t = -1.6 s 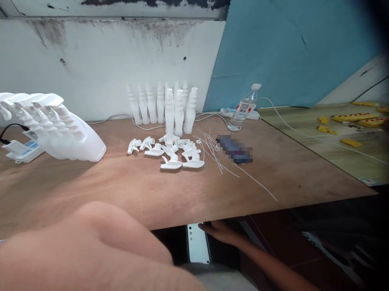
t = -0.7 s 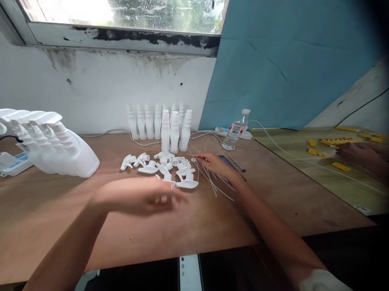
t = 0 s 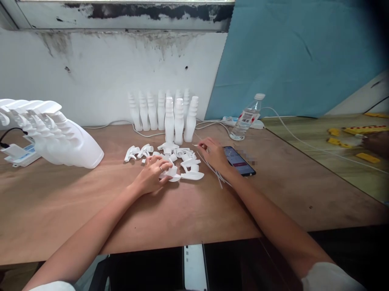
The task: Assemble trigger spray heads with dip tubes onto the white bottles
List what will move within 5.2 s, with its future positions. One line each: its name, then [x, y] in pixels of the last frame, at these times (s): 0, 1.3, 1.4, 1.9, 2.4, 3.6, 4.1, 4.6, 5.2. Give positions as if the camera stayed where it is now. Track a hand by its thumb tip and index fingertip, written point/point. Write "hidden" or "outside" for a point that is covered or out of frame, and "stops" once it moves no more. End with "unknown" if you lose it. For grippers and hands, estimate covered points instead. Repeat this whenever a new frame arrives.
right hand: [198, 147]/[197, 148] [175, 175]/[171, 173] [175, 175]/[170, 172] [175, 175]/[172, 175] [190, 256]/[189, 257] unknown

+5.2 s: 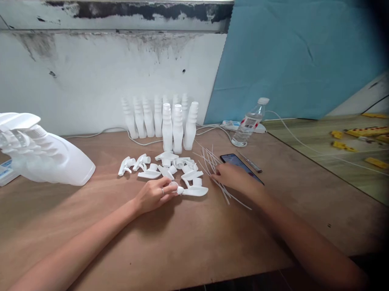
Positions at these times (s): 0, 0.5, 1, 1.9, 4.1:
thin white dip tube: hidden [202, 145] [187, 142] [157, 150] hidden
left hand: [174, 193]/[176, 190] [174, 194]/[178, 192] [176, 196]/[176, 183] [175, 196]/[179, 185] [172, 142]/[173, 155]
right hand: [212, 174]/[220, 181] [203, 162]/[205, 170] [183, 163]/[183, 171] [178, 175]/[182, 182] unknown

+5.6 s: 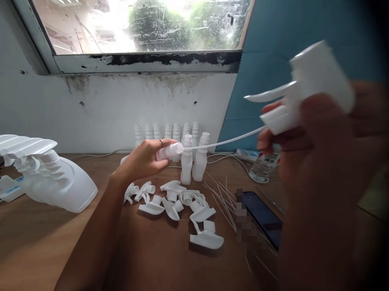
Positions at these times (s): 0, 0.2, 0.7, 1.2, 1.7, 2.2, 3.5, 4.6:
white trigger spray head: [313, 87] [226, 119] [196, 119] [203, 115] [208, 116] [208, 115] [214, 120] [214, 124]
white plastic bottle: [155, 160] [162, 182] [180, 183] stops
left hand: [166, 159]/[179, 149] [181, 170]/[196, 147] [193, 159]/[177, 123] [199, 156]/[186, 117] [200, 158]/[175, 105] [203, 160]/[187, 117] [208, 166]/[192, 126] [206, 164]/[191, 121]
right hand: [303, 99]/[310, 97] [224, 123]/[225, 123] [202, 136]/[192, 130] [209, 132]/[196, 128] [207, 136]/[204, 129] [211, 138]/[203, 131] [211, 139]/[197, 134] [212, 135]/[193, 141]

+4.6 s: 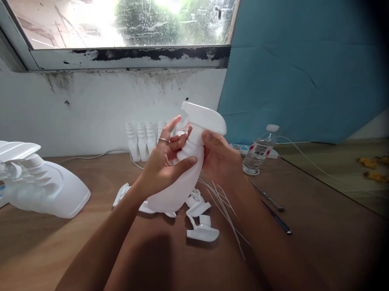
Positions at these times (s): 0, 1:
left hand: [198, 160]/[182, 117] [202, 162]/[179, 129]
right hand: [202, 130]/[184, 138] [192, 137]/[184, 139]

